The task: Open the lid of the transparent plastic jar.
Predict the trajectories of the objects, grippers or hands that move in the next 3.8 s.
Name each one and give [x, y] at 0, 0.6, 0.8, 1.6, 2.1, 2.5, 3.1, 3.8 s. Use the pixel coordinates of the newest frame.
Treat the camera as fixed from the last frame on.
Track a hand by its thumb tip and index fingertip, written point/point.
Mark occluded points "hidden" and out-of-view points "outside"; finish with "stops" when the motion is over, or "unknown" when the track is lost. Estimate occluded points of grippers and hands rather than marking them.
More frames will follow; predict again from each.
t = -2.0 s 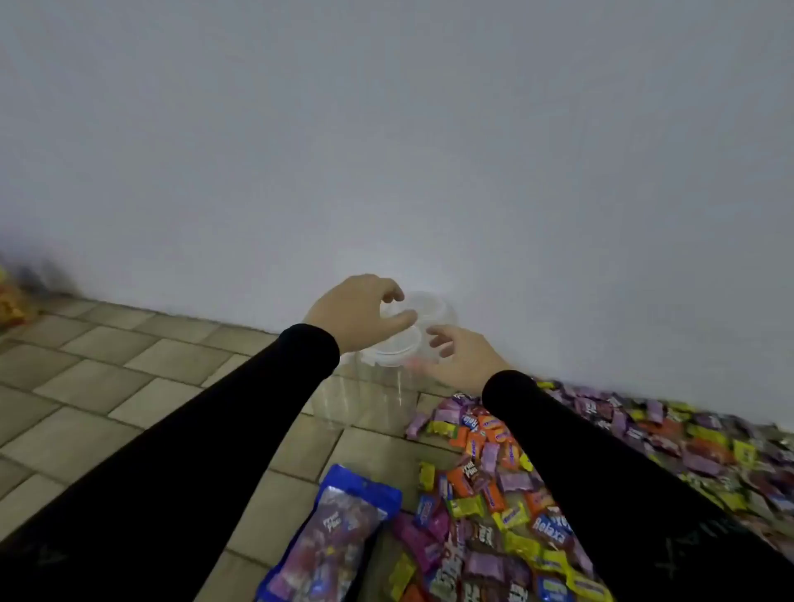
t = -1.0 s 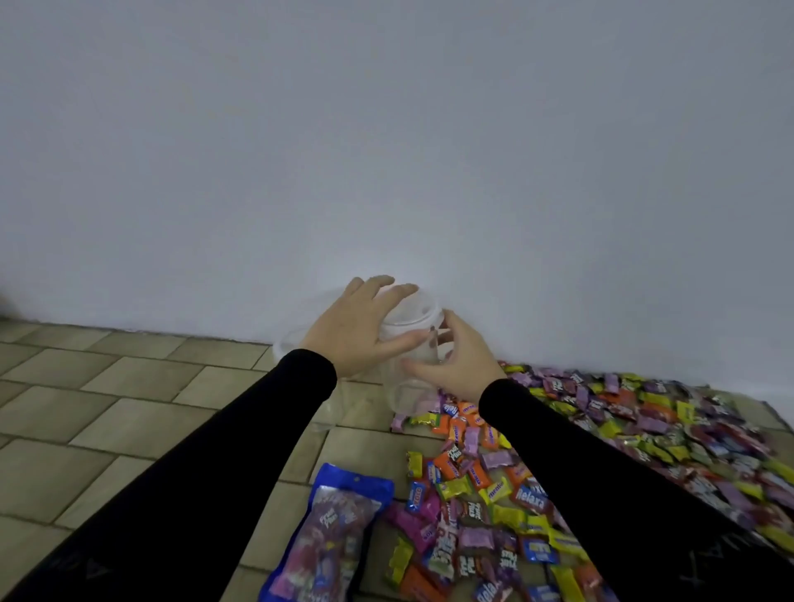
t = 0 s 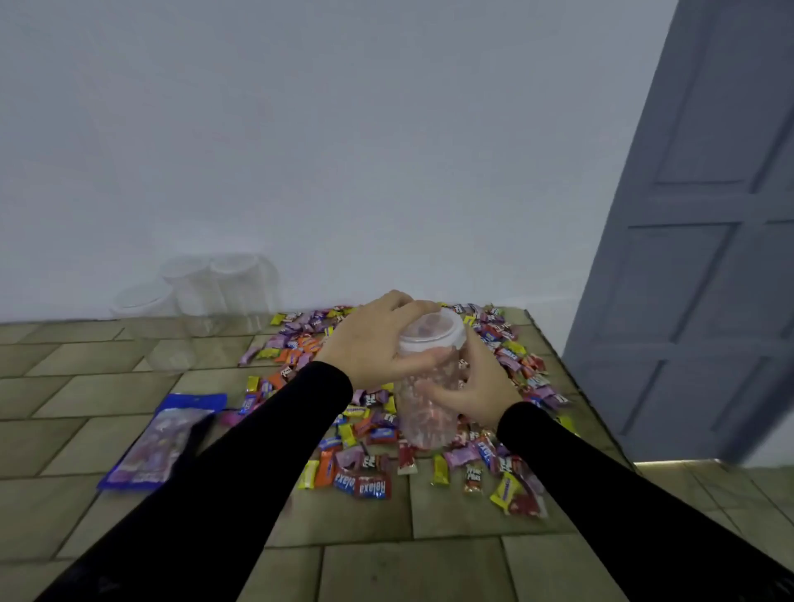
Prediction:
transparent plastic jar: [428, 390] [435, 460] [436, 459] [427, 449] [417, 445] [417, 449] [426, 451] [426, 454]
round white-rimmed jar lid: [429, 330] [436, 397] [436, 402] [425, 401] [409, 392] [409, 389] [424, 399] [422, 401]
left hand: [445, 347]/[438, 309] [457, 422]/[446, 371] [457, 430]/[445, 374] [459, 430]/[439, 394] [428, 441]/[422, 407] [438, 396]/[437, 366] [399, 426]/[433, 372] [401, 350]/[376, 387]
right hand: [414, 377]/[430, 319] [422, 456]/[436, 382] [421, 461]/[434, 383] [407, 460]/[412, 390] [415, 442]/[417, 412] [404, 448]/[403, 403] [412, 470]/[410, 416] [418, 475]/[413, 404]

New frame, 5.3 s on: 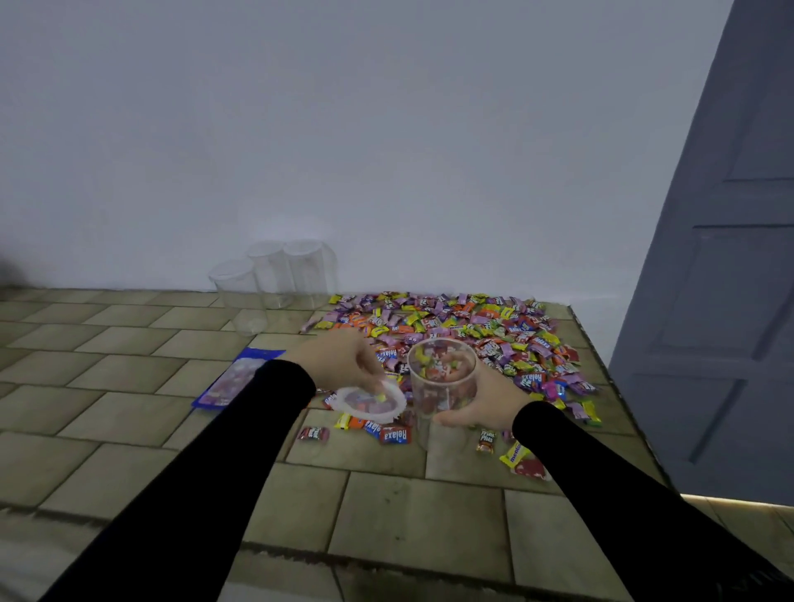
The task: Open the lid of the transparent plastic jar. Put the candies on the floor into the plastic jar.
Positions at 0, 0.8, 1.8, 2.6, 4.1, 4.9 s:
round white-rimmed jar lid: [370, 400] [371, 472] [364, 438] stops
handful of wrapped candies: hidden hidden hidden [505, 403] [452, 287] [413, 305]
handful of wrapped candies: hidden hidden hidden [544, 389] [501, 293] [465, 276]
left hand: [383, 387]/[385, 383] [408, 455]/[390, 444] [565, 440]/[538, 422] [535, 408]/[523, 414] [467, 277]/[461, 279] [430, 294]/[433, 299]
right hand: [433, 423]/[434, 363] [437, 442]/[450, 347] [538, 387]/[549, 373] [535, 376]/[544, 395] [500, 282]/[509, 307] [471, 264]/[471, 294]

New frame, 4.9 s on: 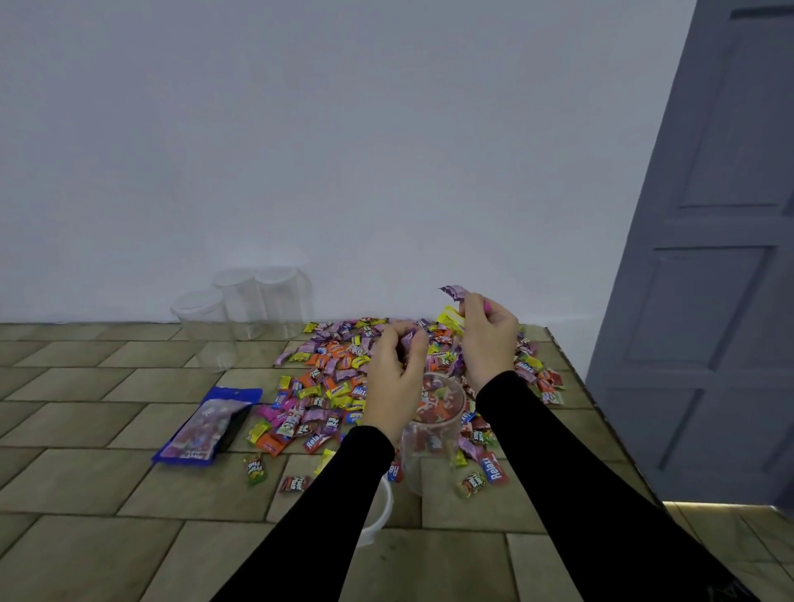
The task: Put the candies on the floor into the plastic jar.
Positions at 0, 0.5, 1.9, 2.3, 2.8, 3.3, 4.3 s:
transparent plastic jar: [432, 436] [432, 436] [431, 426] [430, 426] [430, 422] stops
handful of wrapped candies: [407, 343] [419, 355] hidden hidden hidden hidden hidden
handful of wrapped candies: [458, 310] [460, 320] [449, 343] [441, 346] [444, 360] hidden hidden
left hand: [424, 330]/[427, 335] [432, 341]/[436, 352] [382, 358]/[434, 370] [383, 355]/[432, 368] [382, 354]/[431, 364] [390, 356]/[433, 367] [500, 442]/[491, 408]
right hand: [464, 298]/[465, 329] [468, 313]/[455, 328] [454, 328]/[450, 344] [440, 335]/[441, 361] [429, 365]/[431, 378] [430, 360]/[430, 362] [512, 428]/[508, 405]

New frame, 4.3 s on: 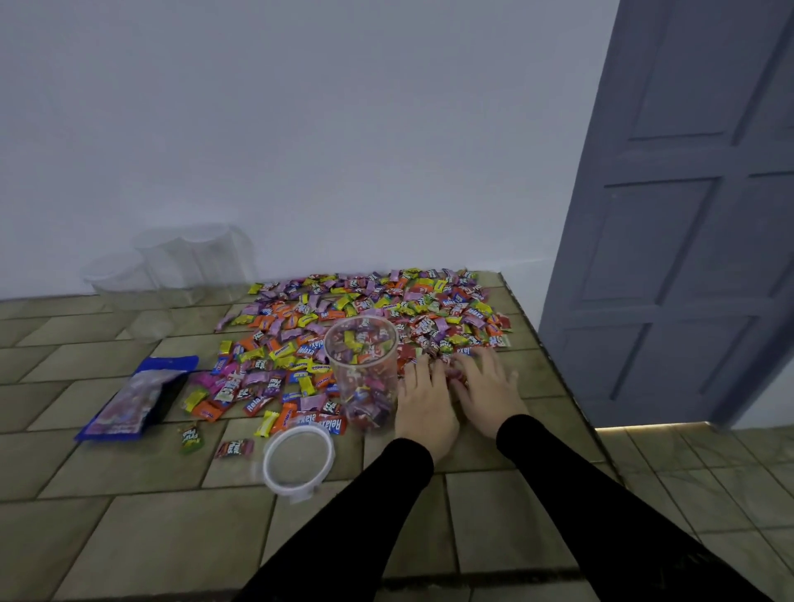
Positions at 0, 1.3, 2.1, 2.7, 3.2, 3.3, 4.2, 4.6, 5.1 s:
transparent plastic jar: [366, 372] [366, 372] [366, 372] [366, 372] [366, 372] [366, 372] [366, 372] [366, 372] [350, 373]
handful of wrapped candies: hidden [421, 362] [437, 333] [424, 299] [341, 299] [329, 302] hidden hidden hidden
handful of wrapped candies: hidden [455, 366] [483, 333] [472, 310] [400, 283] [387, 280] [373, 281] stops
left hand: [442, 389]/[436, 356] [432, 357]/[429, 360] [456, 320]/[441, 344] [434, 263]/[438, 278] [335, 252]/[357, 291] [323, 255]/[343, 281] [336, 281]/[333, 306] [339, 291]/[338, 292] [305, 303]/[370, 323]
right hand: [456, 374]/[454, 352] [440, 358]/[452, 374] [474, 321]/[480, 344] [471, 281]/[468, 312] [400, 247]/[397, 280] [388, 247]/[385, 280] [383, 251]/[373, 282] [382, 253]/[374, 285] [375, 258]/[367, 291]

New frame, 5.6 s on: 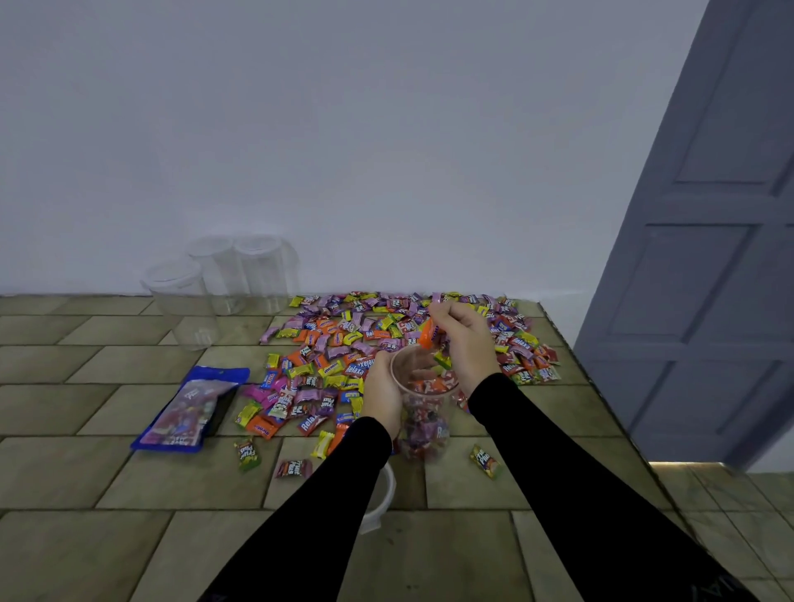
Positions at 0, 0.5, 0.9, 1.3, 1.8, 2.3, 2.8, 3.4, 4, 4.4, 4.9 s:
handful of wrapped candies: [433, 333] [432, 352] hidden hidden hidden hidden hidden hidden hidden hidden hidden
handful of wrapped candies: hidden hidden hidden hidden hidden hidden [474, 370] [473, 366] [499, 328] [509, 287] [439, 271]
handful of wrapped candies: hidden hidden hidden hidden hidden hidden [502, 352] [508, 343] [528, 329] [532, 298] [488, 276]
left hand: [389, 352]/[423, 356] [391, 355]/[419, 360] [392, 355]/[423, 358] [400, 311]/[423, 298] [527, 359]/[520, 347] [553, 399]/[523, 362] [495, 390]/[483, 373] [477, 367]/[481, 360] [498, 336]/[505, 321] [502, 288]/[512, 274] [443, 269]/[447, 260]
right hand: [432, 304]/[430, 331] [426, 341]/[428, 337] [431, 331]/[423, 313] [477, 314]/[471, 311] [526, 348]/[521, 344] [514, 341]/[521, 325] [494, 346]/[496, 337] [500, 335]/[499, 331] [514, 312]/[515, 316] [525, 284]/[520, 290] [488, 259]/[483, 264]

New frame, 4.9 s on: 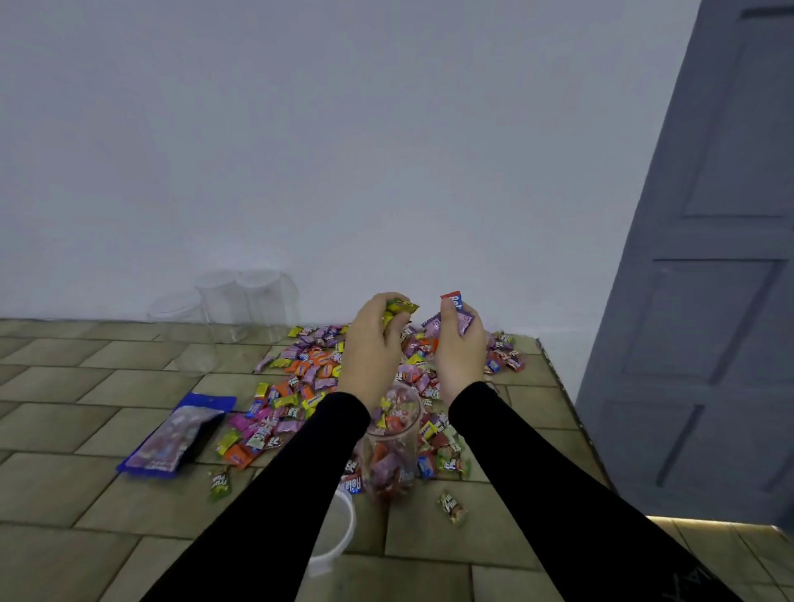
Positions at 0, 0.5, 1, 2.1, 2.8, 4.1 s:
handful of wrapped candies: [397, 313] [357, 334] [364, 348] hidden hidden hidden
handful of wrapped candies: [452, 317] [421, 326] [430, 343] [432, 343] [410, 342] hidden
left hand: [401, 310]/[406, 302] [362, 330]/[354, 318] [369, 335]/[362, 327] [373, 355]/[380, 380] [343, 375]/[400, 397] [349, 374]/[394, 388]
right hand: [450, 301]/[449, 304] [412, 305]/[414, 311] [421, 326]/[427, 326] [421, 324]/[427, 328] [397, 329]/[402, 326] [372, 385]/[362, 362]

